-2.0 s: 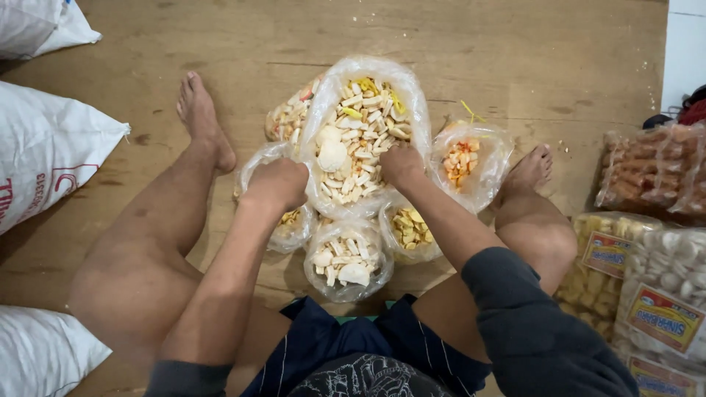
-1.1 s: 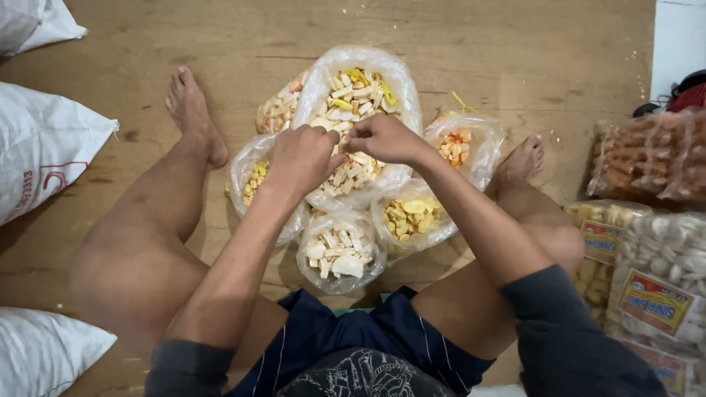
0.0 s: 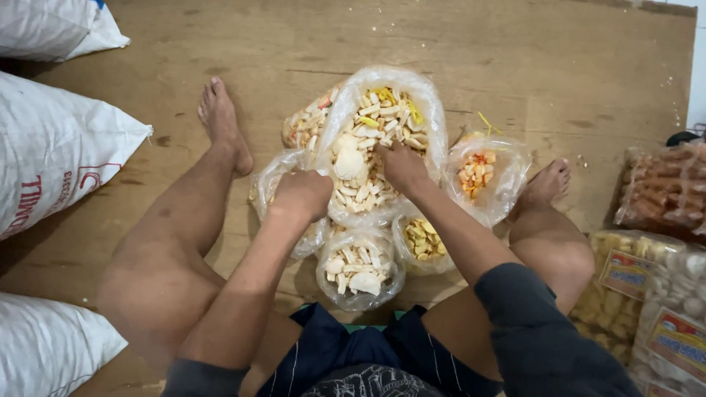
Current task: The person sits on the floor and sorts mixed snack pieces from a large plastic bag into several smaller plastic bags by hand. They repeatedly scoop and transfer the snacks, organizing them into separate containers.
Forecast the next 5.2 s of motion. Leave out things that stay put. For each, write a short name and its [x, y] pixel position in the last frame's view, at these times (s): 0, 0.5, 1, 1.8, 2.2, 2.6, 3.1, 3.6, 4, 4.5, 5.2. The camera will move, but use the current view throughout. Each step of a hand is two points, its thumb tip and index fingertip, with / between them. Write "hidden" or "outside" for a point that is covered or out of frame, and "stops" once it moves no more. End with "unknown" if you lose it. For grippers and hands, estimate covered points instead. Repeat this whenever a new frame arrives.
left hand: [319, 206]/[320, 200] [319, 201]/[316, 195] [317, 203]/[319, 205] [305, 198]/[307, 199] [317, 185]/[319, 185] [344, 185]/[345, 181] [343, 186]/[346, 184] [340, 183]/[344, 181] [355, 177]/[359, 158] [325, 203]/[325, 193] [327, 196]/[329, 193]
right hand: [384, 161]/[374, 151] [384, 162]/[383, 158] [382, 166]/[383, 165] [347, 194]/[351, 188] [373, 158]/[369, 149] [379, 159]/[373, 147] [375, 157]/[374, 147] [367, 164]/[366, 156] [367, 165]/[373, 162] [398, 159]/[395, 150] [398, 185]/[402, 181]

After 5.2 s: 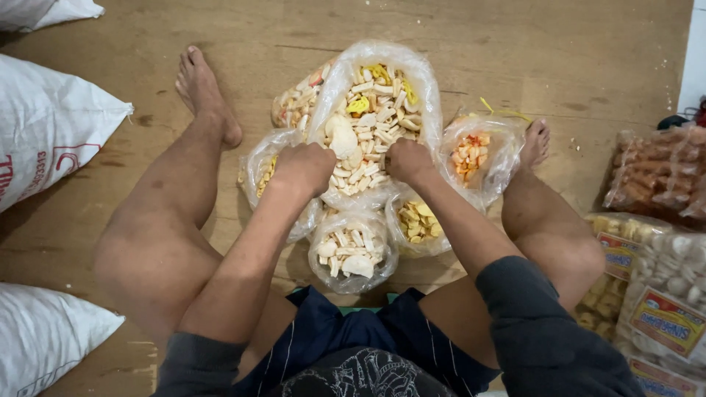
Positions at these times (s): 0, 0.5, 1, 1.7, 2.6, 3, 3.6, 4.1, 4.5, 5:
yellow ring cracker: hidden hidden [363, 150] hidden [390, 160] [390, 160] [390, 160] [387, 153] [385, 147] [395, 145]
left hand: [318, 177]/[320, 175] [320, 176]/[325, 173] [326, 188]/[326, 182] [326, 187]/[325, 182] [329, 186]/[331, 190] [326, 185]/[328, 187] [342, 184]/[333, 177] [329, 186]/[316, 177] [325, 192]/[331, 177] [324, 196]/[329, 194]
right hand: [392, 167]/[395, 163] [387, 159]/[387, 148] [371, 158]/[368, 147] [392, 169]/[386, 148] [392, 127]/[390, 123] [383, 125]/[388, 127] [364, 156]/[370, 158] [357, 163]/[355, 164] [343, 192]/[344, 184] [359, 183]/[330, 160]

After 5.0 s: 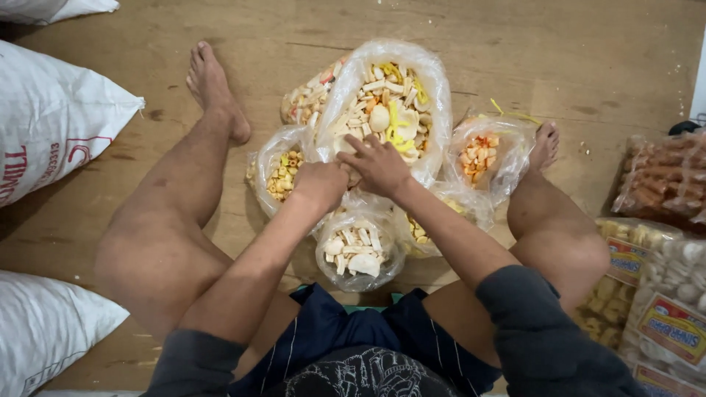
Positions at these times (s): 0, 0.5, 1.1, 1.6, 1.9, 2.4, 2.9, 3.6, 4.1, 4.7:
large round white cracker: [405, 122] [387, 123] [400, 95] [398, 80] stops
yellow ring cracker: [402, 141] [411, 111] [422, 122] stops
handful of small yellow snack pieces: hidden hidden hidden hidden hidden hidden hidden [346, 157] [399, 174] hidden
left hand: [329, 191]/[334, 189] [327, 203]/[332, 196] [330, 197]/[329, 191] [327, 199]/[328, 199] [324, 202]/[325, 199] [322, 203]/[325, 199] [333, 190]/[327, 188] [334, 196]/[332, 180] [376, 184]/[376, 173] [340, 158]/[343, 159]
right hand: [365, 179]/[336, 155] [392, 155]/[384, 143] [378, 153]/[372, 146] [371, 153]/[358, 149] [347, 185]/[333, 169] [360, 164]/[349, 153] [330, 162]/[334, 156] [348, 173]/[347, 156] [404, 193]/[403, 169] [418, 215]/[411, 197]

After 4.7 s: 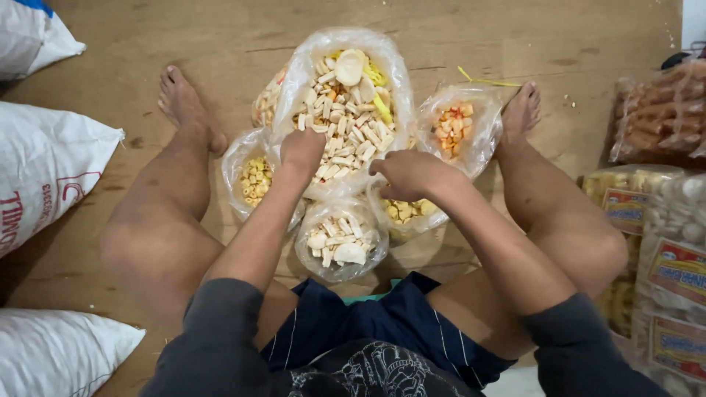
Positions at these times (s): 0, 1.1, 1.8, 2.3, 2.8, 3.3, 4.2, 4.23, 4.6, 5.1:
left hand: [310, 154]/[314, 154] [332, 139]/[326, 134] [273, 195]/[272, 181] [268, 195]/[265, 181] [271, 184]/[274, 179] [270, 182]/[277, 181] [274, 180]/[279, 177] [274, 180]/[279, 177] [277, 178]/[284, 173] [292, 163]/[289, 152]
right hand: [383, 195]/[376, 179] [366, 160]/[361, 143] [317, 171]/[311, 158] [309, 162]/[292, 139] [294, 146]/[295, 135] [295, 150]/[296, 136] [299, 150]/[301, 135] [300, 150]/[303, 139] [307, 153]/[312, 152] [296, 146]/[298, 153]

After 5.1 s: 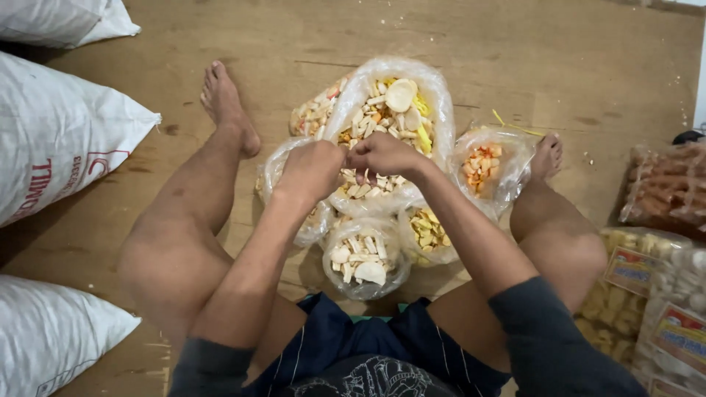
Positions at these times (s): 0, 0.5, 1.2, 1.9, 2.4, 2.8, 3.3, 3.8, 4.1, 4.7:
left hand: [340, 180]/[338, 168] [299, 207]/[299, 194] [309, 193]/[313, 191] [309, 196]/[313, 189] [315, 199]/[314, 192] [319, 197]/[317, 188] [322, 195]/[321, 188] [329, 187]/[331, 178] [342, 162]/[343, 162] [316, 193]/[317, 187]
right hand: [349, 164]/[348, 171] [316, 220]/[304, 189] [350, 162]/[336, 140] [357, 167]/[357, 164] [363, 169]/[364, 167] [374, 171]/[376, 169] [384, 166]/[389, 166] [364, 167]/[366, 162] [346, 158]/[345, 143] [364, 162]/[360, 146]

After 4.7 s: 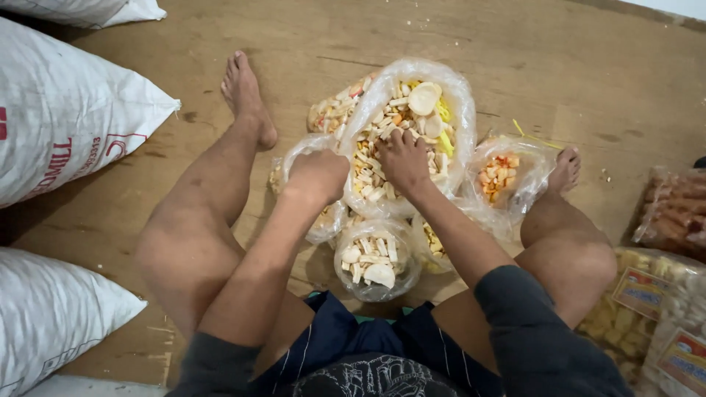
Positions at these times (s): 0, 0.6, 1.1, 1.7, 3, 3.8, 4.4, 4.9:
left hand: [334, 191]/[334, 184] [332, 188]/[335, 187] [356, 194]/[354, 183] [340, 197]/[339, 187] [330, 188]/[333, 191] [357, 151]/[356, 150] [330, 187]/[334, 186] [328, 189]/[332, 190]
right hand: [382, 162]/[379, 146] [376, 147]/[383, 150] [364, 176]/[363, 180] [359, 189]/[352, 192] [372, 155]/[368, 152] [367, 149]/[358, 152] [381, 159]/[373, 160] [386, 154]/[381, 154]

